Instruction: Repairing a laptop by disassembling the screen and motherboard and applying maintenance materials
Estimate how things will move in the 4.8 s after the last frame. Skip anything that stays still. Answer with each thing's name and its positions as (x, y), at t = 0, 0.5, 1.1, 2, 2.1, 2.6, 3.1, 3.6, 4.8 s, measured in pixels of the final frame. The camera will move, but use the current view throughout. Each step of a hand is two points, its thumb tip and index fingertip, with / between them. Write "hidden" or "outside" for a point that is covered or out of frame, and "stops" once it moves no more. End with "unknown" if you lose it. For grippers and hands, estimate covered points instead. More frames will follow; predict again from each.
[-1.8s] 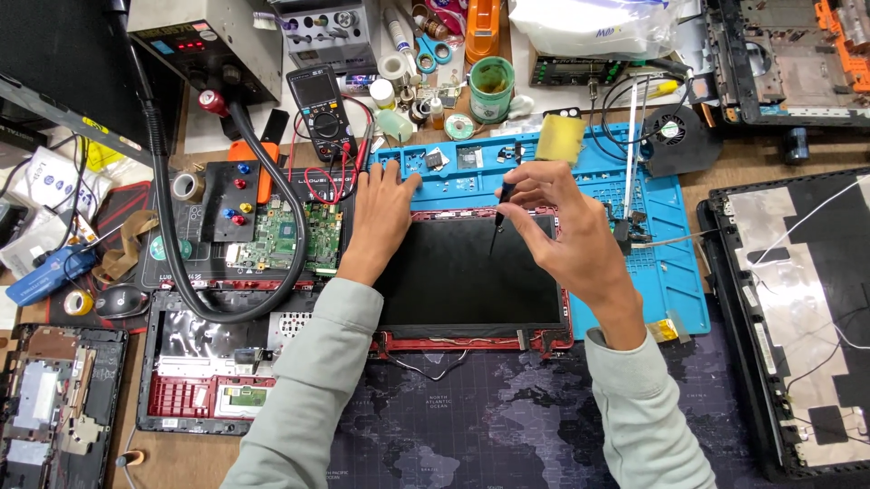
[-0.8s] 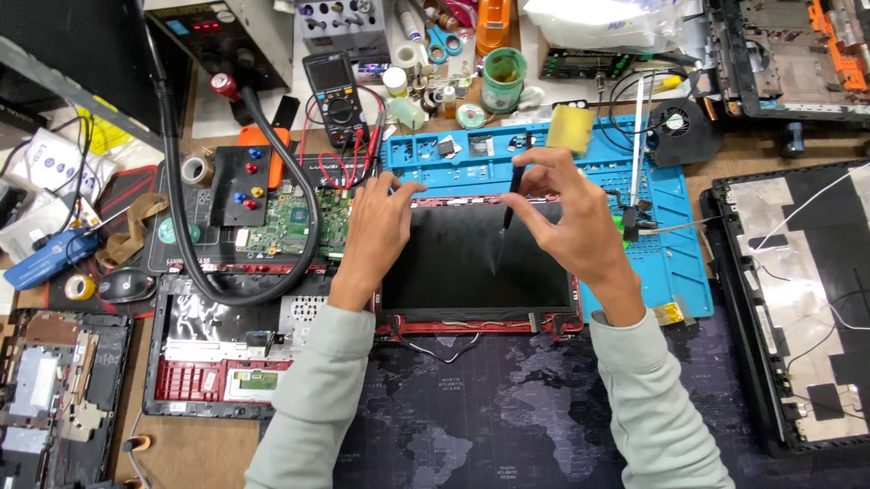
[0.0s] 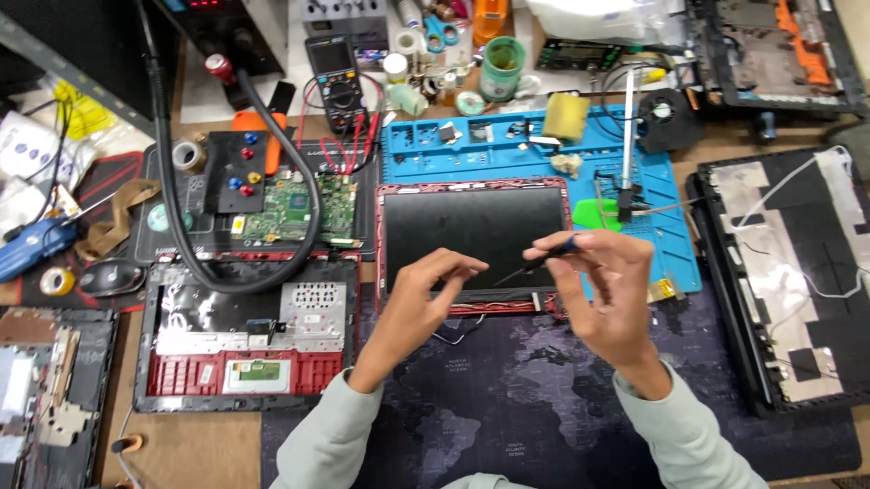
black precision screwdriver with blue cap: (537, 261) (647, 272) (646, 268) (646, 268) (646, 268) (644, 268) stops
left hand: (467, 276)/(488, 269) (581, 279)/(611, 273) (592, 280)/(625, 267) (596, 277)/(629, 267) (597, 278)/(630, 268) (598, 277)/(630, 266) (603, 276)/(633, 261) (627, 274)/(650, 265) (630, 286)/(637, 259)
right hand: (551, 262)/(580, 237) (658, 276)/(692, 262) (654, 273)/(687, 259) (653, 272)/(688, 258) (656, 273)/(689, 258) (649, 272)/(683, 258) (645, 261)/(681, 250) (638, 259)/(667, 254) (639, 270)/(664, 257)

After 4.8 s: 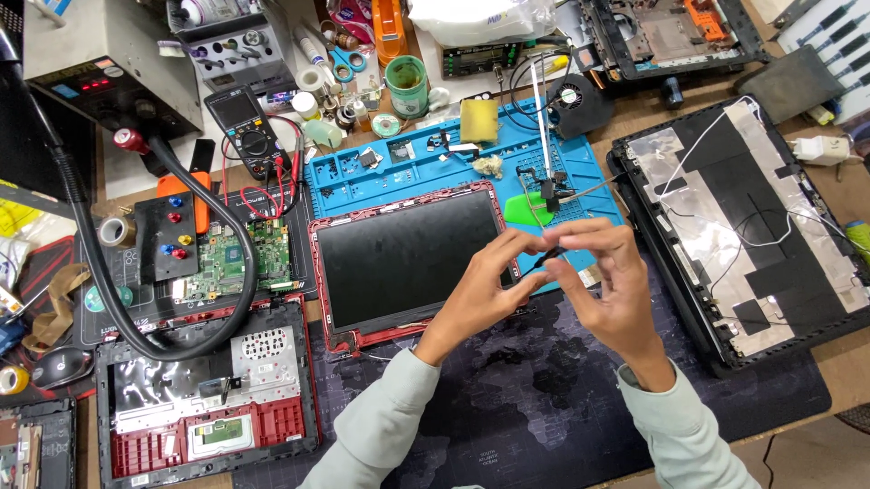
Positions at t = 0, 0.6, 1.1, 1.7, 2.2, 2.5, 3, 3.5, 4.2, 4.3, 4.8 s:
black precision screwdriver with blue cap: (549, 255) (556, 256) (566, 243) (592, 192) (540, 259) (540, 252) (437, 312) (331, 387) (318, 383) (319, 377) (237, 397)
laptop screen in red frame: (412, 264) (412, 264) (412, 264) (414, 263) (410, 266) (409, 269) (304, 366) (209, 448) (193, 414) (196, 405) (166, 419)
left hand: (553, 277)/(554, 249) (550, 278)/(554, 250) (443, 277)/(429, 248) (363, 292)/(335, 270) (356, 289)/(337, 274) (349, 291)/(333, 281) (204, 400)/(195, 387) (105, 480)/(101, 476) (80, 430)/(85, 426) (85, 420)/(87, 415) outside/(26, 478)
right hand: (551, 262)/(567, 246) (546, 259)/(575, 246) (566, 231)/(601, 210) (595, 187)/(600, 153) (516, 272)/(515, 254) (520, 264)/(517, 252) (416, 337)/(420, 333) (308, 418)/(325, 411) (297, 406)/(309, 401) (300, 399)/(312, 394) (221, 431)/(252, 418)

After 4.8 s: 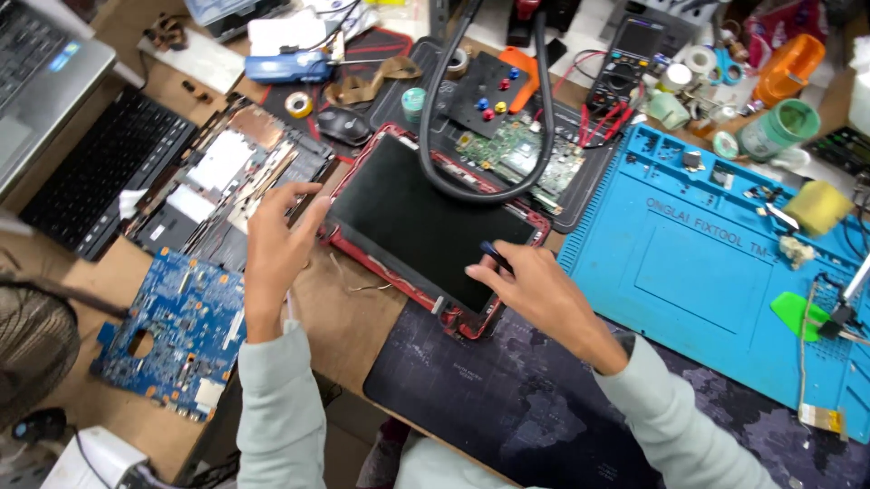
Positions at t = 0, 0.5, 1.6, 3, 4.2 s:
black precision screwdriver with blue cap: (498, 258) (262, 268) (252, 246) (725, 331) (783, 390)
blue motherboard: (177, 333) (184, 323) (189, 333) (609, 279) (658, 322)
left hand: (325, 198)/(322, 186) (184, 329)/(151, 334) (143, 360)/(112, 373) (587, 250)/(573, 220) (645, 285)/(628, 257)
right hand: (471, 272)/(488, 281) (243, 291)/(253, 294) (241, 280)/(237, 268) (695, 328)/(692, 321) (763, 385)/(752, 383)

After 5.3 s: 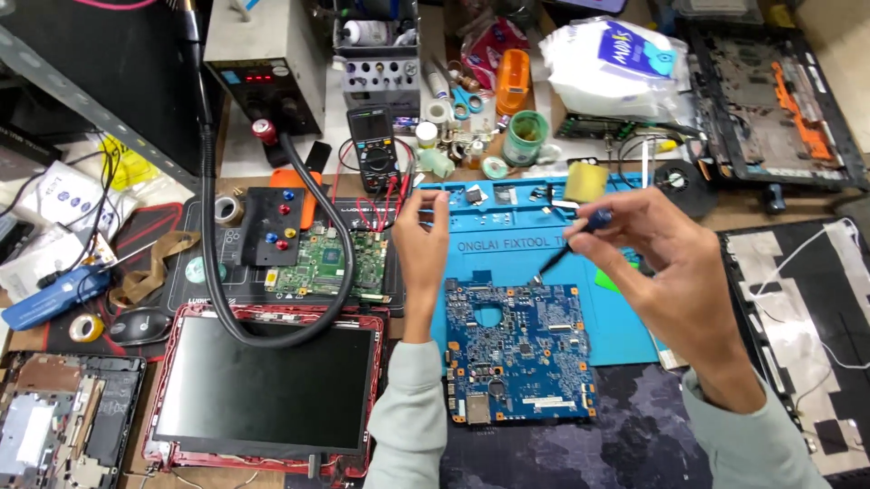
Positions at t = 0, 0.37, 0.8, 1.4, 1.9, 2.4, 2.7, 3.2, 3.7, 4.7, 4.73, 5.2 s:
black precision screwdriver with blue cap: (571, 243) (431, 116) (362, 65) (349, 75) (350, 87) stops
blue motherboard: (519, 352) (519, 352) (519, 352) (519, 352) (519, 352) (519, 352) (519, 352) (519, 352) (519, 352) (519, 343) (519, 343) (525, 329)
left hand: (443, 196)/(451, 199) (400, 200)/(411, 198) (379, 201)/(391, 199) (374, 201)/(387, 199) (381, 201)/(391, 198) (440, 196)/(449, 194) (514, 216)/(514, 209) (503, 258)/(489, 265) (495, 278)/(486, 276) (488, 260)/(487, 267) (487, 260)/(486, 267) (497, 247)/(493, 253)
right hand: (573, 250)/(582, 215) (419, 128)/(422, 107) (353, 71)/(350, 61) (341, 79)/(342, 70) (393, 98)/(345, 90) (517, 135)/(509, 128) (590, 193)/(592, 192) (572, 260)/(569, 258) (569, 264)/(567, 262) (569, 277)/(559, 269) (567, 277)/(558, 270) (570, 264)/(563, 256)

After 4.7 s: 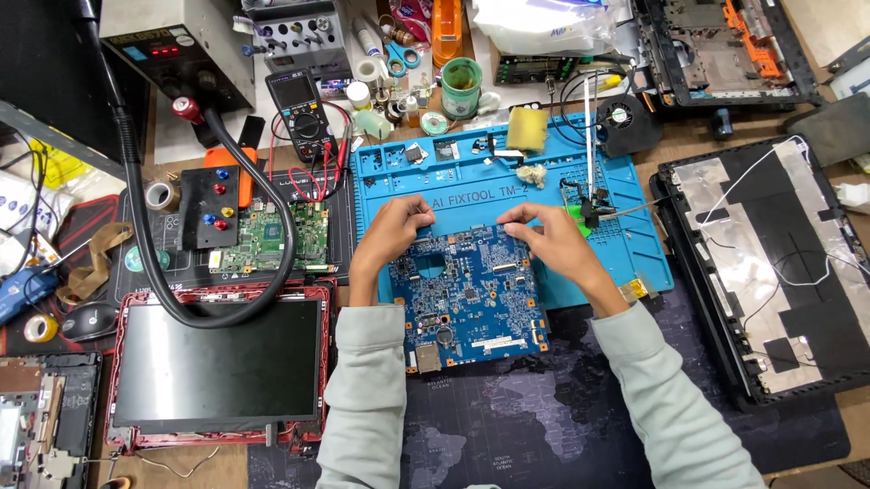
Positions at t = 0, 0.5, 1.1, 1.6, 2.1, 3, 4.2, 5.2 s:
blue motherboard: (469, 297) (474, 283) stops
green open jar: (461, 88) (461, 88) (461, 88) (461, 88) (461, 88) (461, 88) (457, 89) (449, 194)
metal tweezers: hidden hidden hidden hidden hidden (330, 12) (532, 166) (553, 155)
left hand: (432, 219)/(432, 226) (440, 204)/(438, 211) (400, 192)/(407, 191) (383, 185)/(392, 188) (360, 174)/(376, 192) (364, 174)/(379, 189) (471, 107)/(440, 87) (462, 217)/(427, 167)
right hand: (507, 225)/(499, 219) (511, 211)/(504, 205) (522, 200)/(514, 193) (460, 186)/(453, 178) (323, 67)/(321, 44) (353, 11)/(352, 3) (516, 159)/(510, 148) (539, 156)/(544, 146)

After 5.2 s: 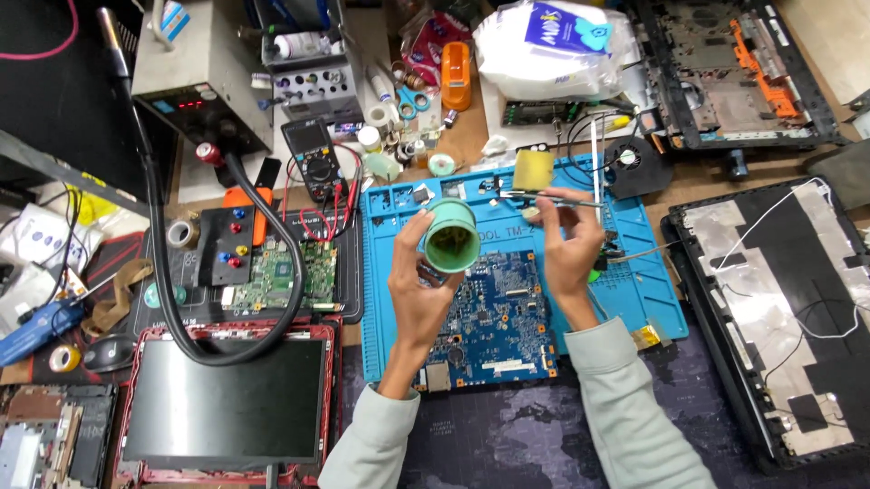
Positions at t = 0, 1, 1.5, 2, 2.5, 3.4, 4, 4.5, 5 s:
green open jar: (450, 238) (441, 292) (440, 291) (440, 291) (439, 290) (437, 290) (455, 288) (454, 289) (445, 291)
metal tweezers: (555, 200) (478, 326) (474, 329) (472, 329) (477, 332) (486, 331) (497, 321) (490, 330) (509, 312)
left hand: (463, 260)/(427, 213) (464, 315)/(431, 268) (463, 313)/(431, 269) (461, 313)/(429, 269) (464, 313)/(427, 267) (462, 311)/(426, 266) (469, 311)/(438, 265) (465, 310)/(436, 263) (460, 312)/(426, 265)
right hand: (541, 200)/(545, 191) (463, 330)/(468, 320) (458, 333)/(463, 323) (457, 332)/(459, 321) (461, 331)/(466, 326) (467, 332)/(473, 329) (490, 332)/(497, 327) (485, 324)/(470, 325) (496, 311)/(500, 311)

